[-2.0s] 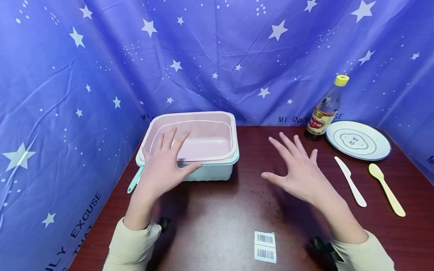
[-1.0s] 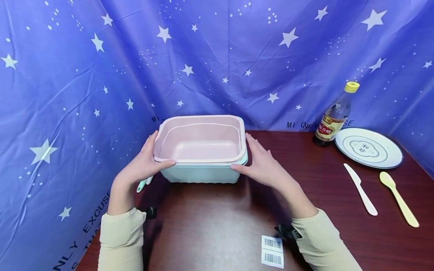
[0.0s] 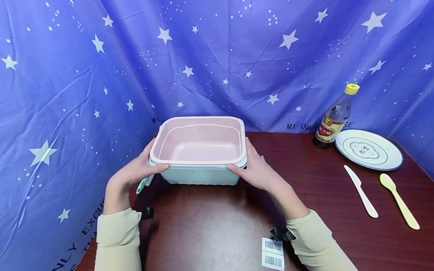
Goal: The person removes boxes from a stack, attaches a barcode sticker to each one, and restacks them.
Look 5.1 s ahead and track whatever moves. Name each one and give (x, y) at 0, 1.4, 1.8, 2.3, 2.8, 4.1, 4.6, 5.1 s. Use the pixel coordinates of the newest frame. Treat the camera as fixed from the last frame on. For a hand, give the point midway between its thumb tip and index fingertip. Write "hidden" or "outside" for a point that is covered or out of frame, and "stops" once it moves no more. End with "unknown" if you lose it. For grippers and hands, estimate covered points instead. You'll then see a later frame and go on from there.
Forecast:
pink plastic tub: (199, 142) (212, 118) (242, 121) (280, 125) (311, 127) (306, 150) (302, 154) (297, 154)
left hand: (164, 150) (165, 132) (195, 130) (229, 131) (257, 131) (270, 150) (269, 155) (263, 161)
right hand: (239, 149) (269, 134) (300, 135) (338, 140) (373, 142) (361, 157) (351, 164) (356, 163)

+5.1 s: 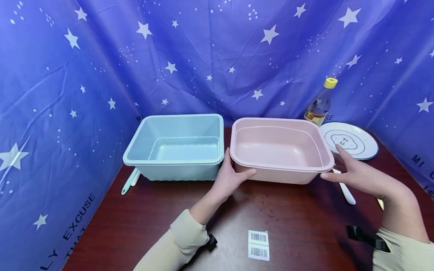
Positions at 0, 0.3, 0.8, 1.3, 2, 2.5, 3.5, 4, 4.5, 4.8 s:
white barcode sticker: (258, 237) (258, 237) (258, 237) (258, 237) (251, 216) (250, 186) (248, 198) (255, 192) (255, 202) (251, 210)
white barcode sticker: (258, 252) (258, 252) (258, 252) (258, 252) (251, 230) (251, 200) (249, 208) (248, 209) (243, 219) (243, 218)
pale blue sticker backing sheet: (258, 245) (258, 245) (258, 245) (258, 245) (251, 223) (251, 193) (248, 203) (247, 201) (245, 212) (246, 213)
left hand: (247, 156) (240, 168) (249, 197) (250, 228) (248, 219) (244, 193) (250, 199) (245, 201) (243, 210) (250, 203)
right hand: (333, 155) (335, 160) (281, 203) (267, 229) (259, 215) (260, 189) (252, 197) (265, 190) (264, 195) (259, 203)

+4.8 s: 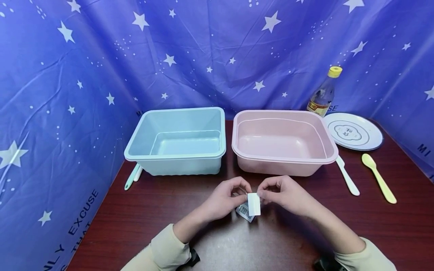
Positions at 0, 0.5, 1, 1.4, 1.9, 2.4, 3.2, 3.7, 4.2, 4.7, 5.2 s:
white barcode sticker: (254, 204) (263, 200) (259, 181) (268, 180) (275, 174) (275, 169) stops
white barcode sticker: (243, 212) (243, 212) (243, 212) (243, 212) (243, 212) (243, 212) (243, 212) (243, 212) (241, 211) (241, 205) (244, 196)
pale blue sticker backing sheet: (244, 208) (244, 208) (244, 208) (244, 208) (244, 208) (244, 208) (244, 208) (244, 208) (243, 205) (241, 201) (243, 189)
left hand: (253, 197) (257, 197) (253, 185) (262, 183) (270, 178) (273, 178) (267, 182) (254, 190) (241, 198) (240, 195) (245, 186)
right hand: (262, 196) (259, 200) (275, 181) (280, 181) (286, 177) (286, 176) (283, 184) (268, 202) (255, 200) (254, 195) (246, 193)

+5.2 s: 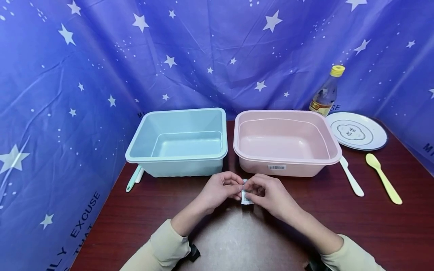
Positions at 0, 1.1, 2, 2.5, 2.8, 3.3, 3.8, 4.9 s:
white barcode sticker: (246, 198) (243, 197) (247, 197) (250, 197) (245, 180) (232, 176) (206, 175) (191, 166)
pale blue sticker backing sheet: (245, 190) (237, 192) (234, 197) stops
left hand: (247, 187) (235, 187) (234, 191) (250, 194) (243, 181) (229, 177) (203, 179) (186, 174)
right hand: (248, 194) (250, 199) (254, 196) (254, 190) (260, 183) (246, 180) (219, 179) (204, 178)

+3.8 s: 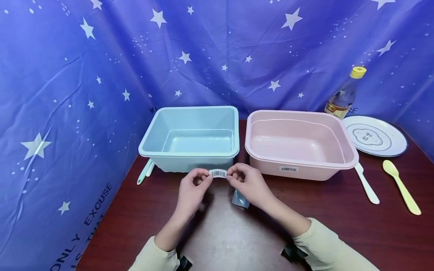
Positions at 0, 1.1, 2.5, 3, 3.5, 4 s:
white barcode sticker: (218, 173) (202, 163) stops
left hand: (214, 177) (197, 171) (254, 170) (262, 158) (263, 151) (264, 144)
right hand: (231, 178) (215, 175) (270, 163) (308, 141) (352, 133) (351, 150)

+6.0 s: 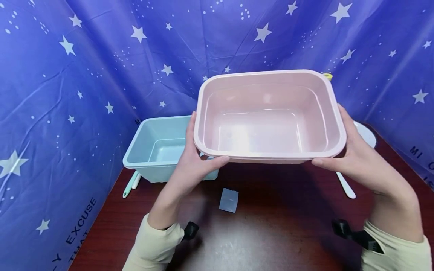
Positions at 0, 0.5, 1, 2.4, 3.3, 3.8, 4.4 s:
pink plastic tub: (269, 117) (232, 115) (203, 115) (166, 119) (171, 127) (173, 131) (176, 138)
white barcode sticker: (253, 159) (223, 155) (198, 152) (162, 155) (167, 158) hidden hidden
left hand: (213, 133) (181, 133) (156, 130) (120, 136) (133, 139) (135, 145) (141, 151)
right hand: (324, 132) (282, 124) (252, 122) (209, 126) (211, 132) (209, 135) (211, 142)

